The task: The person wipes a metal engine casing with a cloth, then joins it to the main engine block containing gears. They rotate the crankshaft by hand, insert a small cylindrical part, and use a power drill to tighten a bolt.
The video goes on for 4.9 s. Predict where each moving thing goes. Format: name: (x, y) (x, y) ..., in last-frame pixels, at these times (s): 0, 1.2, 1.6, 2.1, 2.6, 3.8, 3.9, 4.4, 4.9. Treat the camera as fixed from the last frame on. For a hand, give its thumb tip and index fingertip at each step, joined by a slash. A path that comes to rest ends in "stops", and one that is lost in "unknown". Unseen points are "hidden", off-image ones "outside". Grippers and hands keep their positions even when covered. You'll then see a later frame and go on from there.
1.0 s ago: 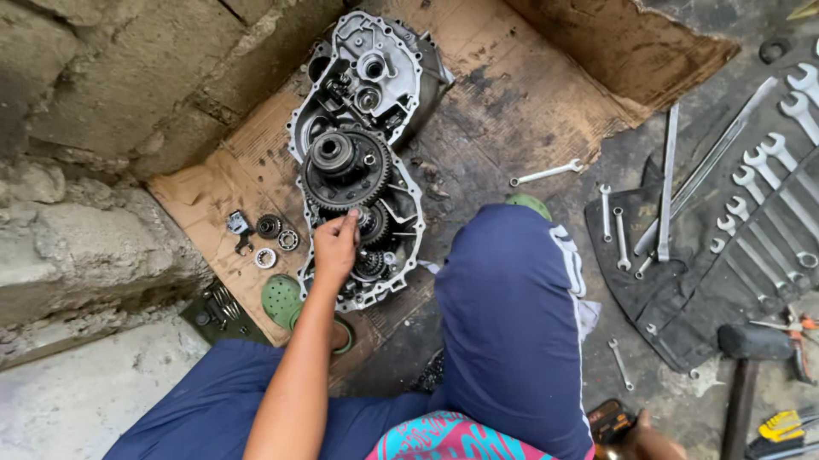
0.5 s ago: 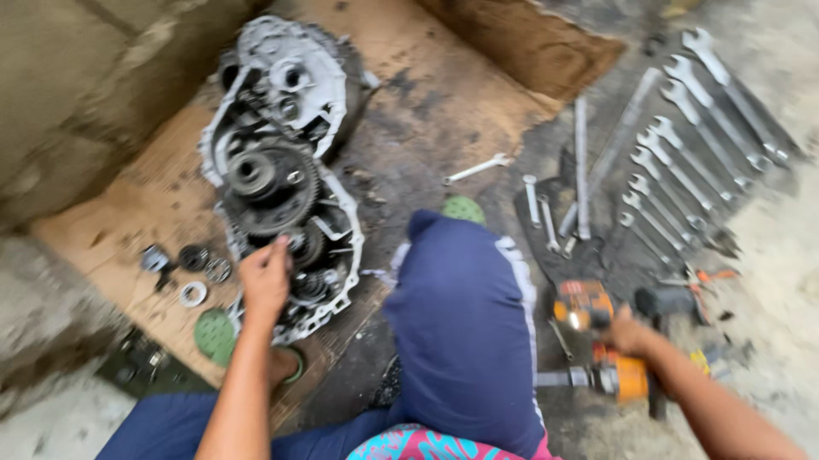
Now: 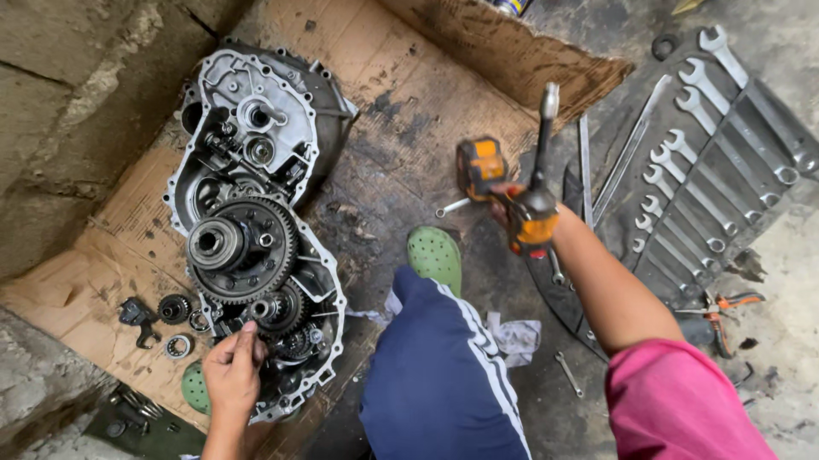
orange and black cordless impact wrench: (522, 215) (460, 226) (485, 202) (470, 201) (449, 108) (430, 121) (426, 129) (419, 135) (419, 135)
chrome socket: (550, 100) (420, 156) (385, 199) (379, 196) (373, 193) (331, 207) (319, 215) (346, 180) hidden
left hand: (251, 330)/(258, 357) (432, 162)/(425, 139) (400, 196)/(400, 167) (397, 212)/(379, 207) (388, 184)/(376, 200) (346, 215)/(340, 198) (327, 219)/(318, 198) (357, 185)/(326, 160) (380, 199)/(364, 170)
right hand: (490, 185)/(489, 195) (455, 195)/(449, 202) (480, 157)/(485, 150) (443, 178)/(455, 181) (399, 171)/(400, 151) (387, 173)/(392, 166) (386, 184)/(387, 174) (363, 199)/(347, 157) (519, 218)/(535, 211)

